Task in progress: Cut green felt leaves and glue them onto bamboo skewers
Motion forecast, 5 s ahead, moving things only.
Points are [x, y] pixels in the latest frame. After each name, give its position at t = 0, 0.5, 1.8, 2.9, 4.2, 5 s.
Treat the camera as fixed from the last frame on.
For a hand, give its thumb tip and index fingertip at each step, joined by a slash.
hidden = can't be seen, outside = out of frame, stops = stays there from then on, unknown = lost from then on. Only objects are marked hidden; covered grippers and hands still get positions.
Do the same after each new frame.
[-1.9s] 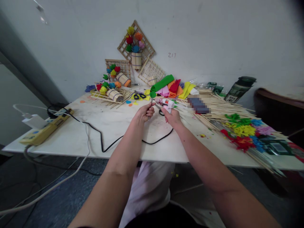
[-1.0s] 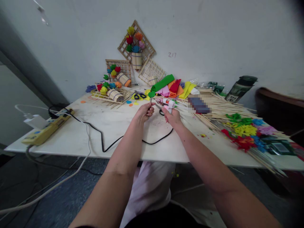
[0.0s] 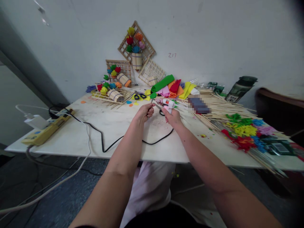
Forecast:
white hot glue gun: [169, 104] [159, 107] [113, 116] [117, 116] stops
bamboo skewer with green felt leaves: [153, 98] [136, 81] [136, 62] [171, 104] [173, 105] [175, 105]
left hand: [153, 105]/[154, 105] [138, 89]/[140, 90] [139, 72]/[144, 76] [169, 109]/[170, 114] [169, 114]/[171, 116] [172, 111]/[171, 115]
right hand: [162, 108]/[164, 113] [160, 112]/[159, 109] [133, 115]/[132, 116] [175, 102]/[172, 102] [174, 107]/[174, 107] [173, 104]/[174, 104]

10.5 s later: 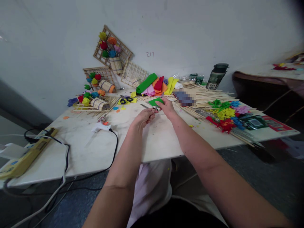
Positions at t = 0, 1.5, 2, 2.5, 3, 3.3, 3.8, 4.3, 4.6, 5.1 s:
left hand: [156, 112]/[157, 112] [155, 111]/[156, 111] [155, 108]/[157, 111] [153, 108]/[154, 110] [155, 110]/[154, 110] [154, 110]/[155, 110] [156, 110]/[156, 112] [151, 104]/[152, 106] [147, 102]/[148, 104] [145, 110]/[145, 111]

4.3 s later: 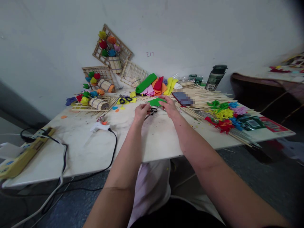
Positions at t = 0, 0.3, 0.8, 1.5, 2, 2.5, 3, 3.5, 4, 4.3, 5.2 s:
left hand: [151, 104]/[152, 106] [147, 102]/[148, 104] [145, 109]/[144, 111] [158, 113]/[159, 115] [159, 113]/[159, 115] [159, 111]/[159, 114] [157, 109]/[158, 112] stops
right hand: [159, 102]/[158, 98] [158, 103]/[157, 99] [159, 102]/[159, 98] [158, 104]/[157, 99] [158, 104]/[157, 101] [159, 103]/[157, 100] [160, 97]/[159, 101] stops

